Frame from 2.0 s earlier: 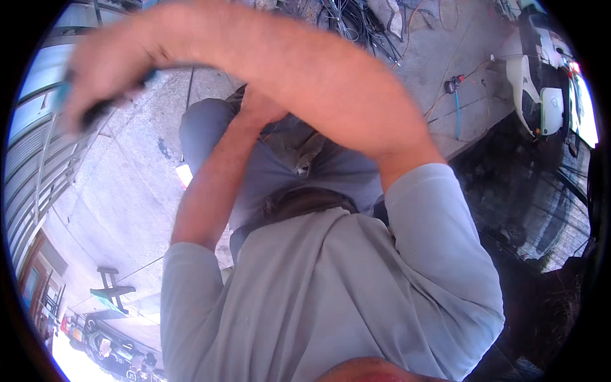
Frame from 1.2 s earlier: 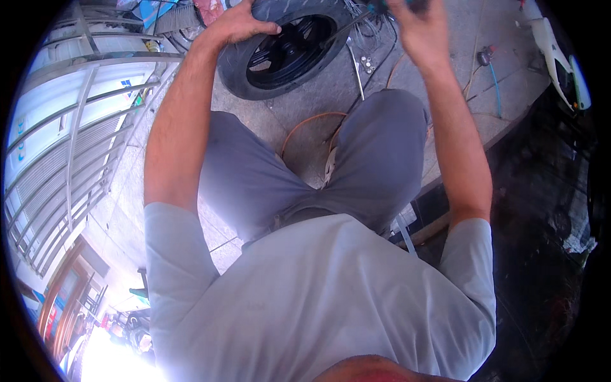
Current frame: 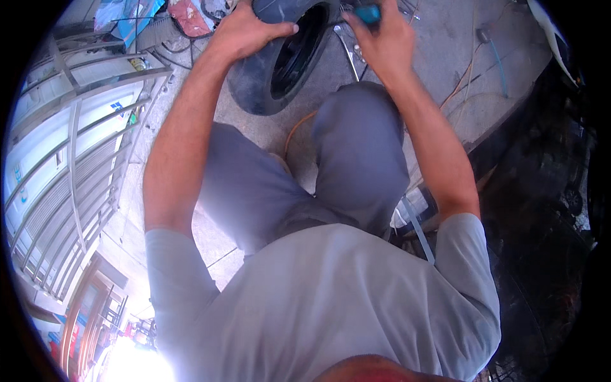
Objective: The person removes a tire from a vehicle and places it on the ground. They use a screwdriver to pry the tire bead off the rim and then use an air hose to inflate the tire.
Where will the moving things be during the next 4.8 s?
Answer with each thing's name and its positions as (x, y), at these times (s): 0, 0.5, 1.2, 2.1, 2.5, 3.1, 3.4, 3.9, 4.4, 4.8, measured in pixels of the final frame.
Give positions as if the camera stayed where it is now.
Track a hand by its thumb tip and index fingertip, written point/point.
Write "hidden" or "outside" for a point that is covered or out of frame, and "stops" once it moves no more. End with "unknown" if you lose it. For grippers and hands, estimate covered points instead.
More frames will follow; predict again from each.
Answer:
scooter wheel with black tire: (282, 55) (275, 49) (267, 42) (277, 21) (279, 17) (284, 28) (284, 32) (286, 31) (275, 25) (271, 26)
tire lever with teal handle: (353, 17) (347, 67) (336, 101) (346, 66) (323, 52) (318, 20) (326, 34) (320, 51) (318, 59) (314, 60)
tire lever with teal handle: (349, 57) (349, 57) (349, 57) (349, 57) (349, 57) (349, 57) (349, 57) (349, 57) (349, 57) (363, 73)
left hand: (292, 29)/outside (263, 38)/(235, 6) (258, 4)/outside outside outside (287, 11)/outside (289, 16)/outside (276, 6)/outside outside (243, 5)/outside
right hand: (357, 26)/(380, 12) (379, 102)/(379, 91) (368, 132)/(376, 128) (398, 137)/(400, 134) (376, 96)/(376, 90) (383, 39)/(389, 40) (391, 61)/(394, 61) (368, 141)/(373, 135) (357, 120)/(364, 116) (384, 119)/(392, 112)

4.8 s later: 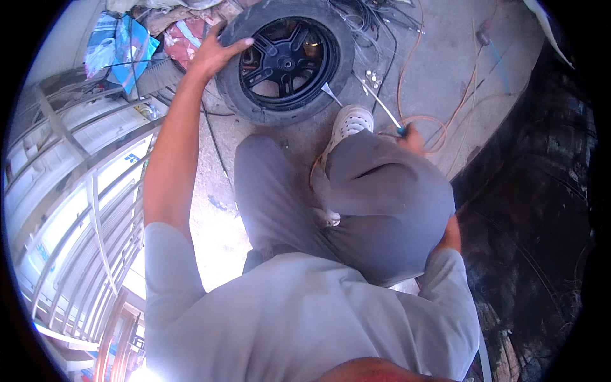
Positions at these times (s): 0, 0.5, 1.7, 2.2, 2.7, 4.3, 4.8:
tire lever with teal handle: (384, 108) (320, 78) (228, 73) (308, 70) (247, 81) (316, 77) (293, 86)
left hand: (252, 43)/(224, 24) (247, 90)/(227, 79) (247, 97)/(228, 84) (247, 96)/(228, 82) (252, 96)/(229, 85) (263, 108)/(243, 88) (259, 110)/(240, 87)
right hand: (400, 138)/(407, 130) (387, 87)/(384, 76) (367, 108)/(343, 81) (388, 58)/(363, 41) (341, 81)/(351, 74) (372, 123)/(370, 112) (342, 120)/(345, 114)

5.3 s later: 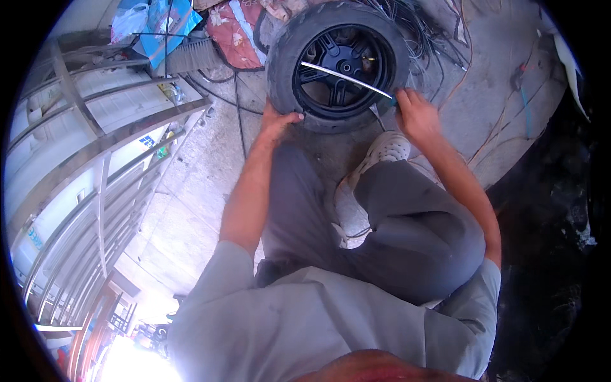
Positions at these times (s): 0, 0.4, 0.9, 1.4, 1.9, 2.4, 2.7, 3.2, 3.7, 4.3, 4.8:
scooter wheel with black tire: (339, 68) (343, 70) (338, 66) (343, 66) (345, 67) (351, 69) (345, 65) (348, 72) stops
tire lever with teal handle: (353, 81) (331, 58) (361, 60) (370, 85) (386, 71) outside (375, 8) (387, 96) (411, 84) (437, 5) (457, 103)
left hand: (300, 118)/(285, 91) (309, 109)/(287, 87) (298, 81)/(282, 55) (298, 78)/(288, 56) (295, 79)/(285, 58) (317, 73)/(298, 53) (314, 39)/(303, 27) (319, 40)/(307, 39) (317, 43)/(304, 43) (329, 39)/(308, 26) (349, 33)/(327, 24)
right hand: (401, 108)/(399, 93) (423, 82)/(383, 52) (461, 78)/(438, 53) (400, 134)/(391, 131) (415, 112)/(418, 94) outside outside (402, 151)/(396, 147) (431, 134)/(437, 126) (494, 4)/outside (495, 167)/(501, 159)

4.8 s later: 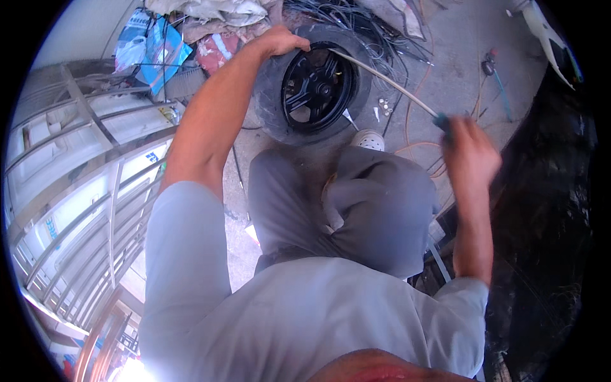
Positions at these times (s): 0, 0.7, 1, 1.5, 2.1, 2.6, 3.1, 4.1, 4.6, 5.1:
scooter wheel with black tire: (313, 85) (309, 87) (307, 87) (307, 90) (305, 86) (304, 86) (310, 94) (301, 105) (305, 102) (293, 108)
tire lever with teal handle: (396, 86) (342, 100) (352, 94) (385, 53) (364, 33) (336, 38) (389, 41) (355, 116) (348, 106) (344, 103)
left hand: (304, 49)/(288, 44) (294, 48)/(282, 47) (294, 51)/(280, 50) (292, 53)/(277, 48) (285, 118)/(251, 110) (280, 85)/(257, 70) (316, 48)/(299, 36) (290, 65)/(265, 56) (292, 60)/(266, 49) (278, 67)/(255, 53)
right hand: (448, 135)/(450, 125) (343, 140)/(339, 142) (359, 132)/(362, 127) (442, 71)/(431, 59) (443, 26)/(440, 17) outside (457, 42)/(458, 37) (372, 160)/(365, 157) (354, 147)/(345, 150) (361, 140)/(361, 121)

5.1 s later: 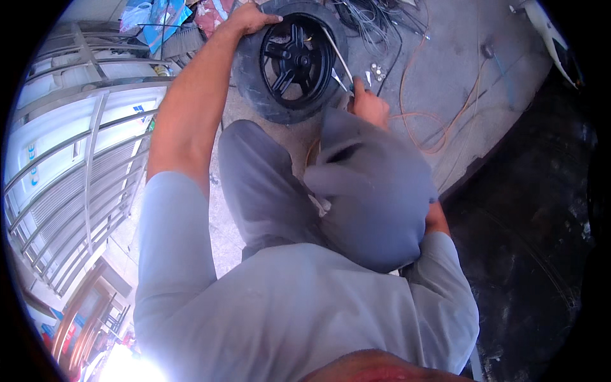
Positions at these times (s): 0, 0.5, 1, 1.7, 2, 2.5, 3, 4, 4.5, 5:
scooter wheel with black tire: (290, 62) (299, 58) (293, 60) (293, 61) (280, 62) (278, 66) (232, 92) hidden hidden outside
tire lever with teal handle: (340, 82) (340, 82) (340, 82) (340, 82) (340, 82) (340, 82) (437, 150) (507, 11) outside outside
tire lever with teal handle: (342, 61) (349, 67) (384, 37) (396, 20) (385, 15) (353, 104) (409, 210) (510, 25) (507, 6) (507, 6)
thin air hose with metal coupler: (465, 107) (465, 107) (465, 107) (465, 107) (465, 107) (465, 107) (435, 210) (545, 52) (561, 74) (519, 62)
left hand: (280, 19)/(261, 9) (286, 17)/(261, 15) (283, 20)/(261, 12) (265, 55)/(241, 25) (246, 67)/(225, 38) (248, 74)/(221, 45) (222, 119)/(185, 93) unknown
right hand: (356, 100)/(358, 81) (361, 110)/(358, 86) (431, 56)/(423, 41) (464, 31)/(461, 23) (498, 92)/(494, 57) (368, 132)/(372, 122) (414, 207)/(414, 196) (552, 56)/(542, 51) (547, 83)/(539, 80) (517, 69)/(513, 65)

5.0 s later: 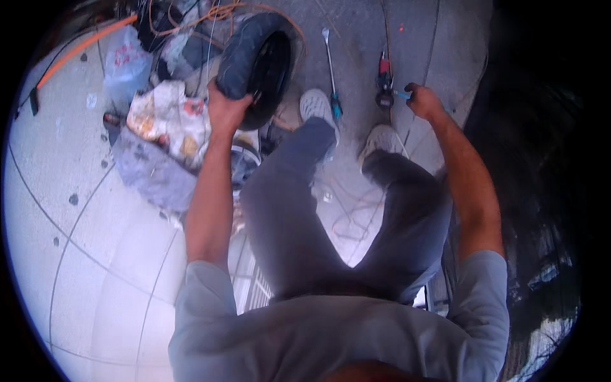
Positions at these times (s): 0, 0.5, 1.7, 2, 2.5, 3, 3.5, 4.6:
scooter wheel with black tire: (258, 70) (255, 61) (281, 103) stops
tire inflator gauge with red grip and blue hose: (385, 91) (385, 91) (371, 27) (344, 108) (301, 113) (307, 108) (329, 132) (401, 89)
thin air hose with metal coupler: (410, 90) hidden (415, 24) (396, 62) (397, 43) (377, 42) (389, 59) (421, 69)
left hand: (247, 95)/(214, 78) (237, 78)/(202, 62) (243, 130)/(217, 112) (345, 107)/(337, 63) (298, 121)/(300, 86) (272, 119)/(266, 75) (261, 137)/(269, 80) (228, 73)/(197, 55)
right hand: (411, 104)/(408, 92) (391, 85)/(393, 73) (411, 36)/(408, 25) (395, 92)/(393, 76) (423, 73)/(406, 44) (392, 71)/(388, 53) (405, 94)/(402, 71) (395, 99)/(386, 80)

